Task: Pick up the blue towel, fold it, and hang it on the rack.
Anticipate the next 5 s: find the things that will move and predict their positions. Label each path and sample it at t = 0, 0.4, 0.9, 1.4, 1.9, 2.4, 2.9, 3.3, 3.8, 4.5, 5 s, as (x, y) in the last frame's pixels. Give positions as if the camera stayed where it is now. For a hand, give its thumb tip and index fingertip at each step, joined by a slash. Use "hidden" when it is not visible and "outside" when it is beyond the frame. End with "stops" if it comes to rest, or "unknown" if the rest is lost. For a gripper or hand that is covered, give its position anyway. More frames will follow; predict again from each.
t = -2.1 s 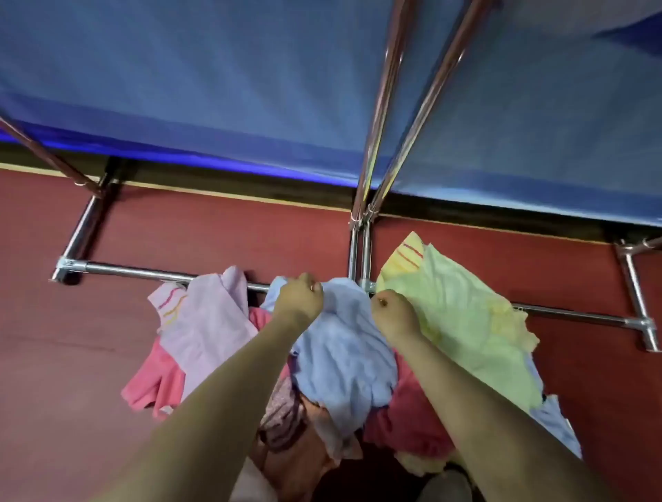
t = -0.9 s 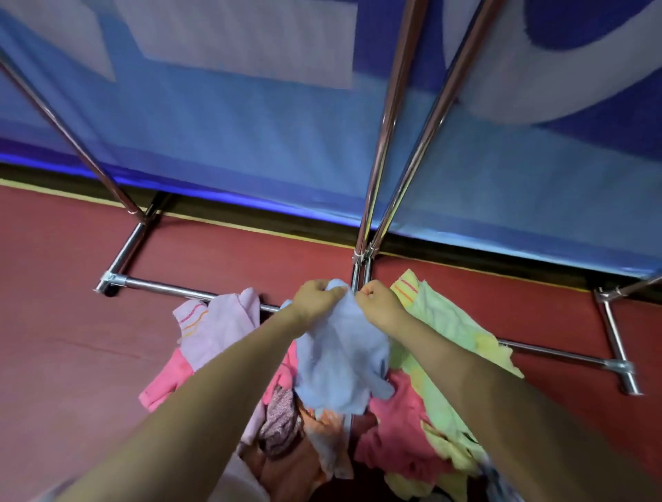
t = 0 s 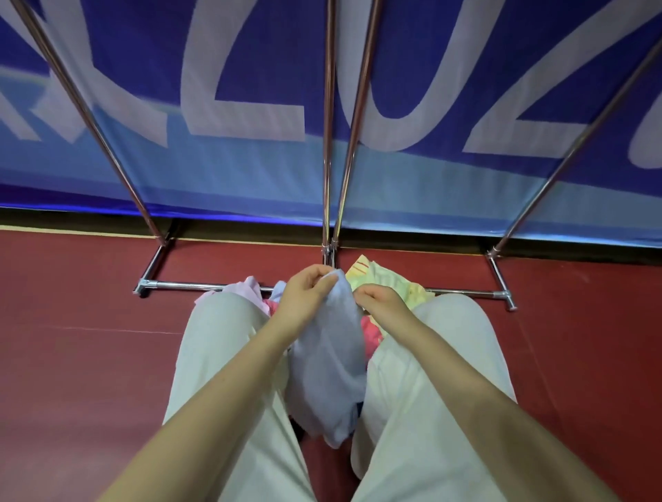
light blue towel: (329, 357) (316, 356) (323, 351) (313, 331) (341, 332) (334, 357) (329, 336) (311, 329) (311, 319) (329, 354) (330, 333)
left hand: (333, 273)/(340, 274) (329, 294)/(341, 297) (316, 290)/(320, 296) (245, 264)/(254, 262) (297, 279)/(301, 297) (338, 308)/(328, 328) (305, 284)/(312, 288) (254, 273)/(264, 275) (247, 281)/(257, 287) (323, 297)/(329, 303) (280, 283)/(290, 293)
right hand: (356, 298)/(358, 308) (348, 296)/(338, 290) (342, 298)/(341, 302) (341, 318)/(364, 327) (361, 291)/(356, 293) (350, 295)/(346, 297) (342, 312)/(346, 324) (343, 316)/(355, 328) (375, 294)/(369, 303) (336, 311)/(331, 309) (366, 291)/(360, 300)

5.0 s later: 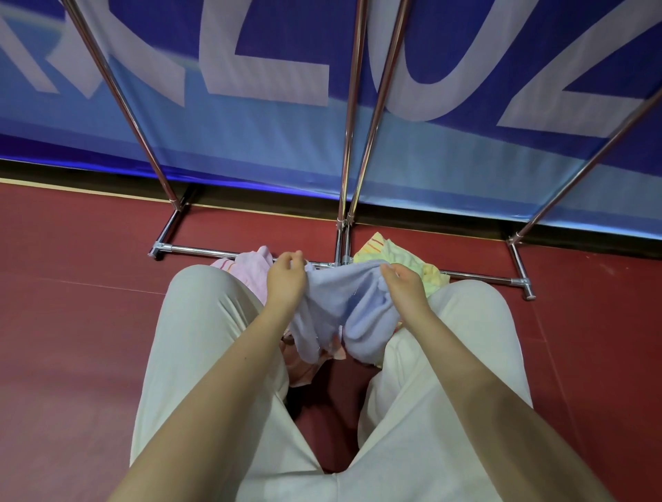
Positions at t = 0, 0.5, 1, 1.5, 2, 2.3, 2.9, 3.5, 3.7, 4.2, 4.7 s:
light blue towel: (343, 305) (332, 333) (337, 332) (350, 301) (358, 303) (352, 313) (361, 299) (344, 312) (343, 323) (342, 326) (339, 320)
left hand: (295, 251)/(305, 263) (333, 259)/(337, 267) (335, 269)/(349, 266) (329, 264)/(321, 275) (338, 260)/(333, 277) (342, 281)/(346, 297) (331, 266)/(322, 269) (339, 260)/(345, 260) (343, 262)/(347, 263) (343, 260)/(340, 268) (338, 259)/(336, 267)
right hand: (383, 265)/(376, 274) (341, 291)/(334, 283) (344, 290)/(341, 299) (402, 258)/(395, 262) (414, 258)/(404, 262) (412, 259)/(402, 262) (419, 254)/(413, 256) (360, 279)/(355, 269) (355, 284)/(351, 281) (346, 291)/(349, 290) (353, 282)/(352, 291)

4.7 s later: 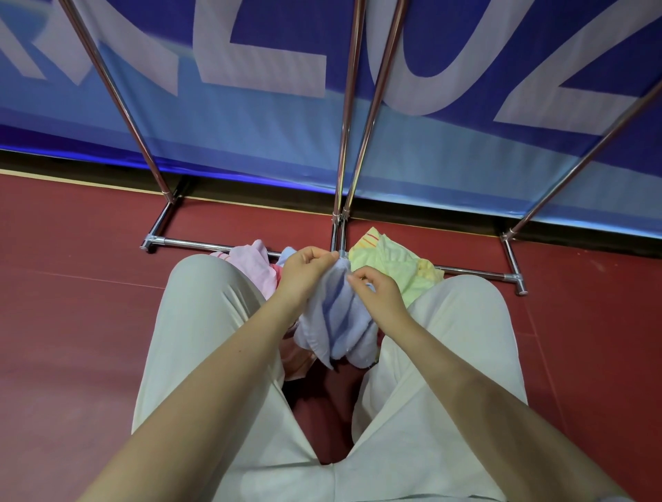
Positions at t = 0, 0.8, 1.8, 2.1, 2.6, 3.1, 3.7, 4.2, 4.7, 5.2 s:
light blue towel: (335, 314) (360, 297) (356, 292) (362, 293) (354, 298) (361, 295) (372, 292) (345, 292) (304, 300) (298, 292)
left hand: (335, 252)/(333, 260) (320, 242)/(328, 259) (347, 240)/(358, 250) (351, 251)/(360, 262) (344, 242)/(352, 250) (357, 264)/(362, 274) (368, 253)/(376, 266) (335, 234)/(338, 256) (271, 225)/(286, 234) (235, 212)/(252, 214)
right hand: (349, 276)/(349, 284) (397, 259)/(389, 267) (364, 253)/(365, 237) (372, 251)/(367, 246) (371, 256)/(371, 261) (370, 248)/(370, 253) (384, 245)/(383, 248) (355, 269)/(358, 275) (332, 310)/(335, 304) (342, 306)/(362, 316)

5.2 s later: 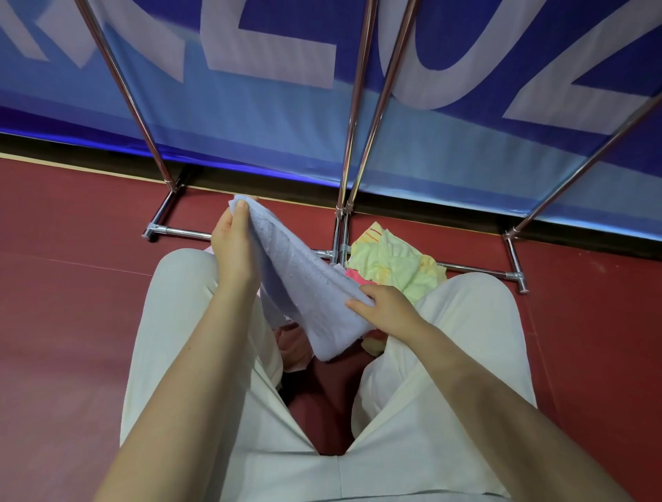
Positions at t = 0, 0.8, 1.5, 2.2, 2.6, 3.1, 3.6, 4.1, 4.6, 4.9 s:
light blue towel: (305, 284) (305, 276) (306, 275) (303, 272) (306, 262) (343, 260) (353, 268) (335, 283) (329, 277) (323, 293)
left hand: (244, 201)/(261, 203) (232, 203)/(248, 208) (236, 199)/(255, 204) (228, 198)/(246, 197) (218, 201)/(234, 200) (252, 206)/(265, 225) (261, 216)/(270, 228) (292, 239)/(298, 245) (312, 233)/(323, 240) (309, 242)/(322, 242)
right hand: (347, 299)/(368, 309) (373, 277)/(376, 285) (384, 280)/(381, 273) (384, 273)/(384, 275) (395, 259)/(388, 256) (447, 233)/(436, 224) (460, 237)/(447, 228) (386, 258)/(382, 253) (340, 237)/(331, 226) (329, 247)/(322, 239)

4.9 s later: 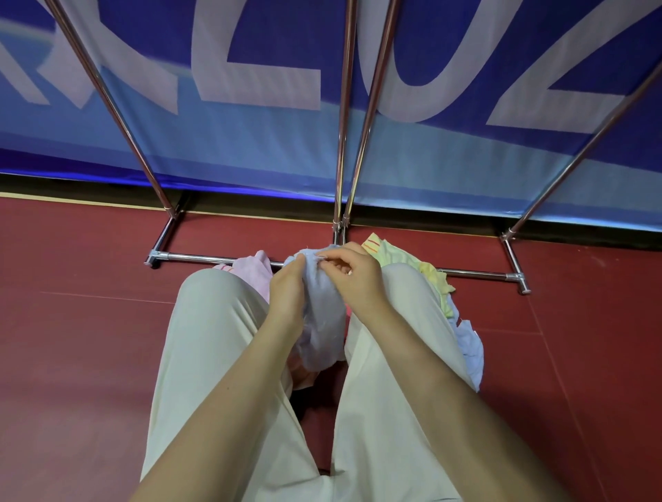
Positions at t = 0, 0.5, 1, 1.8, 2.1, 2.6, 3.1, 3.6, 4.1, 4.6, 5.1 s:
light blue towel: (322, 308) (331, 315) (320, 307) (336, 291) (334, 295) (331, 309) (329, 310) (328, 302) (335, 312) (315, 286) (305, 291)
left hand: (305, 260)/(317, 259) (318, 258)/(331, 267) (296, 254)/(305, 257) (278, 247)/(293, 258) (282, 248)/(299, 254) (292, 265)/(305, 265) (315, 261)/(324, 269) (306, 257)/(315, 263) (326, 264)/(331, 268) (300, 253)/(311, 240) (273, 236)/(284, 226)
right hand: (325, 263)/(318, 256) (334, 259)/(329, 260) (338, 266)/(331, 261) (380, 254)/(373, 259) (374, 253)/(379, 272) (363, 263)/(372, 280) (340, 260)/(332, 271) (333, 269)/(339, 239) (342, 263)/(342, 266) (316, 311)/(313, 302) (320, 302)/(314, 301)

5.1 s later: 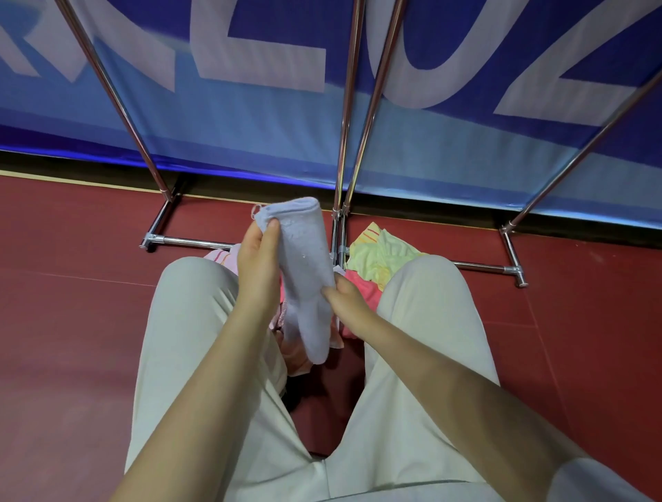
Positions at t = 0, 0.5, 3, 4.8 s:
light blue towel: (306, 277) (288, 280) outside outside
left hand: (275, 221)/(287, 210) (225, 218)/(236, 214) outside outside
right hand: (321, 289)/(314, 288) (297, 298)/(315, 304) outside outside

